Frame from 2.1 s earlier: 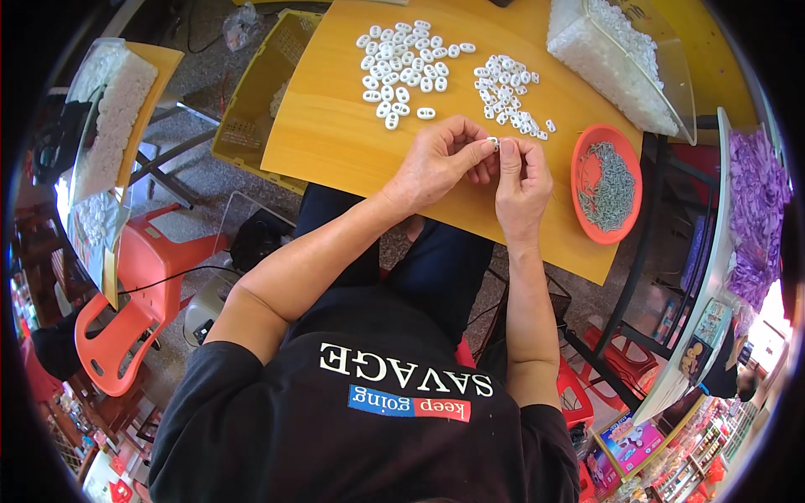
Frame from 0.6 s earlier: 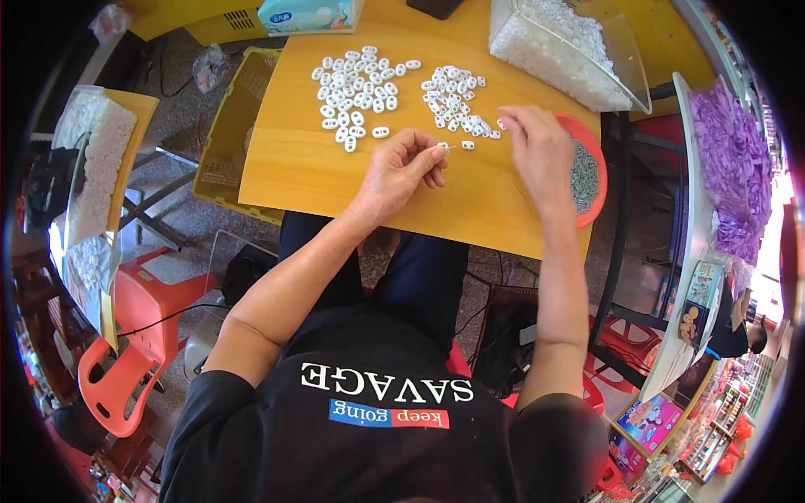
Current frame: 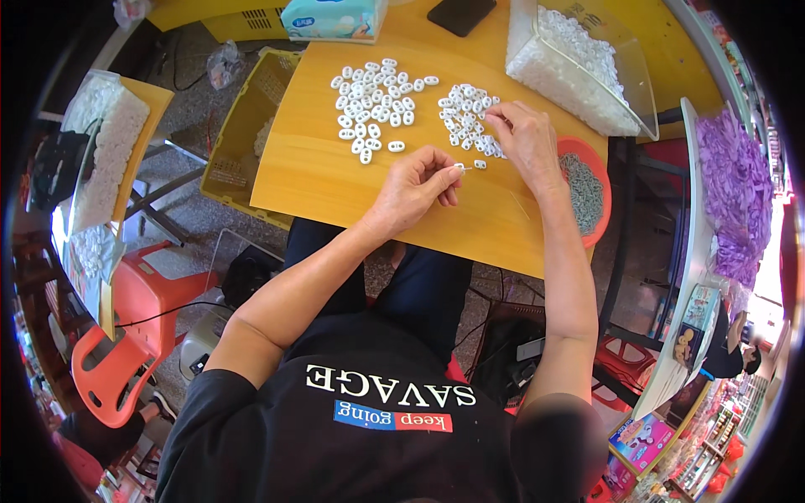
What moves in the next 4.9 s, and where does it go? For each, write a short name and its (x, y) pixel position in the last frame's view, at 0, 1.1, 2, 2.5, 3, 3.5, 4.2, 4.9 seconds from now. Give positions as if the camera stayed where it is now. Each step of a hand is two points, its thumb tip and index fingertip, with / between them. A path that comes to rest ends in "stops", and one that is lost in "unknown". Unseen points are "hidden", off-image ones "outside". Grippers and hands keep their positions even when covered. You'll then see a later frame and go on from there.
small white plastic piece with metal pin: (459, 167) (452, 157) (446, 160) (450, 164) (452, 174) (449, 168) (446, 164) (443, 161)
small white plastic piece: hidden (486, 136) (464, 152) (462, 162) hidden hidden hidden hidden
left hand: (458, 168)/(455, 173) (451, 162)/(452, 159) (442, 164)/(445, 162) (447, 165)/(447, 166) (453, 176)/(452, 177) (448, 170)/(447, 170) (444, 164)/(446, 162) (441, 163)/(444, 162)
right hand: (494, 117)/(496, 116) (498, 137)/(491, 127) (466, 160)/(471, 146) (471, 161)/(463, 154) (455, 127)/(451, 119) (457, 131)/(456, 124) (468, 166)/(468, 161) (475, 182)/(475, 173)

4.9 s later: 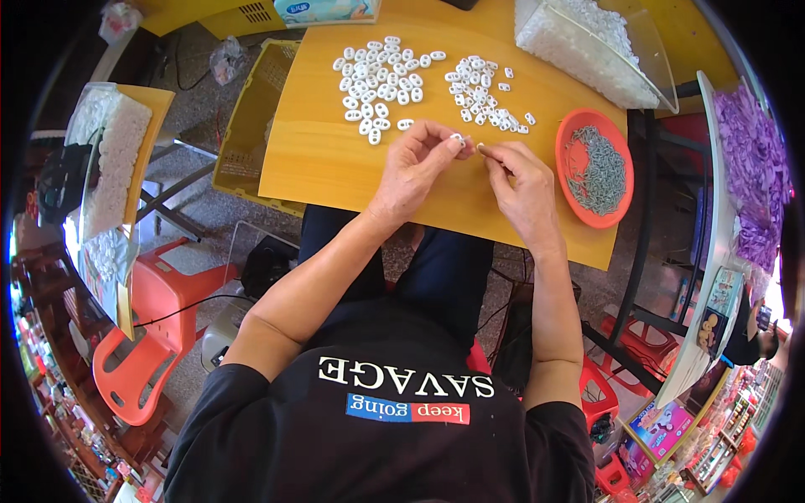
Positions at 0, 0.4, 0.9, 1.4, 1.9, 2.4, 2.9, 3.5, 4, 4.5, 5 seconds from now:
small white plastic piece with metal pin: (457, 138) (431, 122) (442, 129) (448, 133) (457, 137) (461, 140) (460, 137) (465, 138) stops
white oval plastic piece: hidden hidden (464, 117) (475, 120) (479, 124) (487, 129) (476, 129) (473, 132) (471, 134) (478, 135) (483, 133)
left hand: (454, 141)/(458, 139) (423, 123)/(426, 122) (436, 131)/(438, 130) (446, 135)/(449, 134) (453, 140)/(455, 137) (459, 144)/(459, 141) (461, 141)/(458, 139) (464, 144)/(460, 145) stops
right hand: (491, 159)/(491, 149) (475, 146)/(473, 139) (470, 126)/(472, 118) (482, 125)/(475, 113) (484, 128)/(481, 122) (498, 133)/(490, 117) (486, 136)/(482, 119) (483, 139)/(483, 127) (478, 142)/(481, 132) (488, 141)/(489, 129) (491, 141)/(491, 129)

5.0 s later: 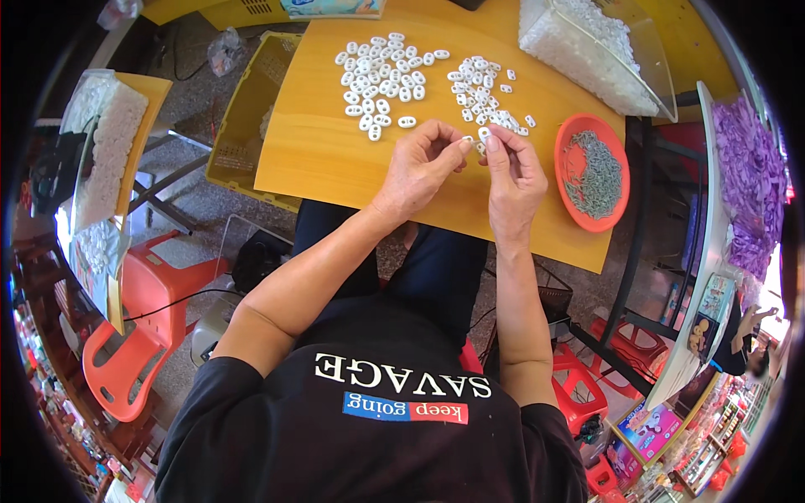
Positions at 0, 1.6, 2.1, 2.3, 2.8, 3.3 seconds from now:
left hand: (468, 144)/(464, 147) (479, 159)/(495, 158) (298, 64)/(299, 52) (278, 72)/(272, 54) (473, 150)/(483, 141) (468, 144)/(479, 132)
right hand: (492, 142)/(492, 129) (485, 159)/(495, 121) (484, 149)/(477, 120) (509, 131)/(504, 120) (510, 87)/(512, 84) (505, 91)/(509, 90)

